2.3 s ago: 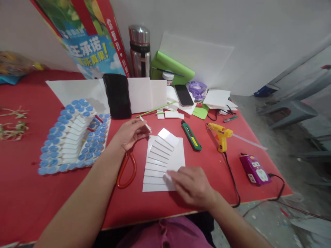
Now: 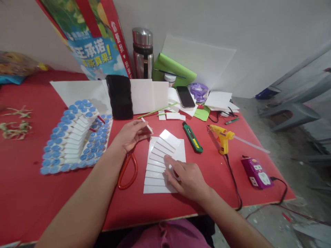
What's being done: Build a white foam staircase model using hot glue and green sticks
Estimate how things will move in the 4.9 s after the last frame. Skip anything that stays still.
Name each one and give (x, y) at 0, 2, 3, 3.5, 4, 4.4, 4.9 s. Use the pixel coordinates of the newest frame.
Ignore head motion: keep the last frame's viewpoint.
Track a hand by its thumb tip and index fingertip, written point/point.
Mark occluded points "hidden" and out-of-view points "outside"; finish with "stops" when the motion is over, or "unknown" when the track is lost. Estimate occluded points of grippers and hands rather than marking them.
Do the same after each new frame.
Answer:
small white foam rectangle: (147, 125) (145, 121) (146, 125) (155, 118) (150, 129) (148, 126) (150, 128)
yellow hot glue gun: (223, 136) hidden (182, 128) (197, 130) (189, 134) (189, 129) (192, 123)
white foam staircase on plain base: (163, 163) (163, 163) (163, 163) (163, 163) (163, 163) (165, 157) (168, 156)
left hand: (149, 123)/(147, 124) (146, 120)/(146, 116) (143, 125)/(150, 122) (155, 117)/(160, 120) (150, 128)/(153, 124) (146, 125)/(150, 122) (150, 126)/(151, 122)

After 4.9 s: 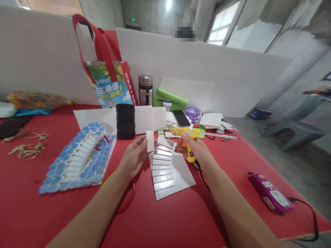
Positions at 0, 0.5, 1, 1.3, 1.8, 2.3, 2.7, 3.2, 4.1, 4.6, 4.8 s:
small white foam rectangle: (150, 141) (148, 139) (144, 138) (141, 135) (152, 138) (153, 142) (154, 143) (154, 143) (152, 140) (150, 139) (149, 138)
yellow hot glue gun: (187, 136) (189, 135) (200, 117) (203, 113) (184, 132) (180, 138) (179, 138) (179, 138) (175, 140) (173, 143) (172, 144)
white foam staircase on plain base: (168, 171) (158, 178) stops
left hand: (150, 139)/(151, 137) (147, 138)/(148, 135) (143, 136)/(142, 132) (141, 133)/(140, 129) (151, 136)/(155, 135) (151, 140)/(156, 138) (153, 141)/(158, 139) (152, 141)/(158, 140) (150, 139)/(154, 138) (147, 137)/(151, 137) (147, 137)/(150, 136)
right hand: (182, 133)/(180, 143) (181, 130)/(181, 142) (202, 109)/(189, 121) (203, 107)/(191, 119) (179, 134)/(176, 146) (174, 141)/(174, 153) (173, 141)/(173, 153) (173, 141)/(174, 154) (170, 145)/(174, 159) (167, 148)/(171, 160) (166, 149)/(171, 161)

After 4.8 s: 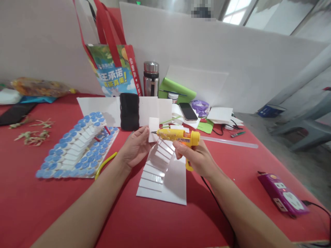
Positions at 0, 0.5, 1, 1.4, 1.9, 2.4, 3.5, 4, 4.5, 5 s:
small white foam rectangle: (154, 130) (150, 128) (147, 127) (152, 130) (156, 134) (157, 135) (155, 132) (153, 131) (150, 129) (148, 127)
yellow hot glue gun: (179, 137) (177, 139) (173, 144) (188, 132) (189, 132) (189, 132) (185, 135) (182, 137) (180, 138) (178, 141)
left hand: (152, 128)/(156, 128) (149, 126)/(153, 126) (146, 125)/(150, 124) (150, 130)/(156, 130) (152, 132)/(160, 133) (153, 133)/(160, 135) (153, 132)/(158, 133) (151, 130)/(157, 129) (148, 127)/(155, 125) (146, 126)/(153, 124)
right hand: (173, 142)/(178, 155) (171, 146)/(175, 156) (169, 150)/(174, 161) (180, 136)/(176, 145) (181, 137)/(178, 149) (181, 138)/(179, 151) (178, 141)/(180, 154) (174, 143)/(180, 156) (173, 145)/(179, 158) (171, 148)/(177, 159)

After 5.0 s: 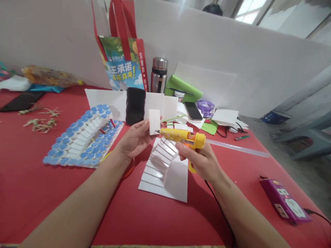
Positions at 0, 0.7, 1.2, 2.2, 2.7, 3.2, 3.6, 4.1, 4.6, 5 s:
small white foam rectangle: (155, 122) (153, 121) (150, 118) (157, 121) (183, 138) (181, 136) (181, 132) (178, 135) stops
yellow hot glue gun: (185, 138) (183, 138) (186, 136) hidden hidden (229, 149) stops
left hand: (153, 120)/(159, 120) (151, 120)/(157, 118) (149, 118)/(153, 115) (154, 121)/(158, 121) (176, 144)/(184, 137) (171, 138)/(179, 126) (167, 122)/(168, 129) (172, 125)/(169, 133) (174, 126)/(167, 135) (172, 126)/(172, 131)

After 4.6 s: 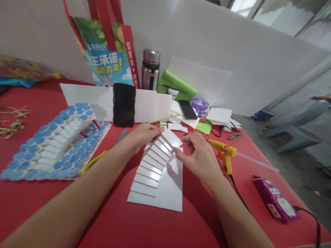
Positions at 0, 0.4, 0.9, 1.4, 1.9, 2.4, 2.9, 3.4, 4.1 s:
left hand: (167, 128)/(160, 138) (165, 127)/(165, 133) (167, 130)/(162, 135) (167, 130)/(163, 134) (168, 128)/(166, 134) (168, 130)/(164, 136) (167, 131)/(162, 137) (167, 130)/(163, 136) (167, 129)/(164, 134)
right hand: (176, 148)/(182, 145) (176, 148)/(182, 145) (176, 148)/(182, 145) (177, 145)/(185, 144) (175, 142)/(182, 151) (173, 145)/(183, 151) stops

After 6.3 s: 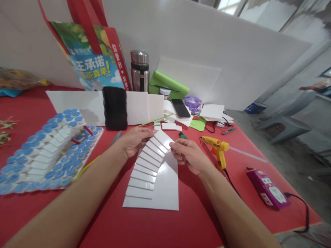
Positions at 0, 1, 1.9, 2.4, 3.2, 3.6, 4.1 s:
white foam staircase on plain base: (153, 175) (153, 175) (154, 175) (169, 174) (167, 178) (163, 179) (162, 179)
left hand: (159, 131)/(156, 135) (161, 134)/(155, 138) (157, 128)/(155, 136) (158, 130)/(154, 140) (154, 139)/(151, 142) (158, 146)/(149, 148) (159, 144)/(147, 147)

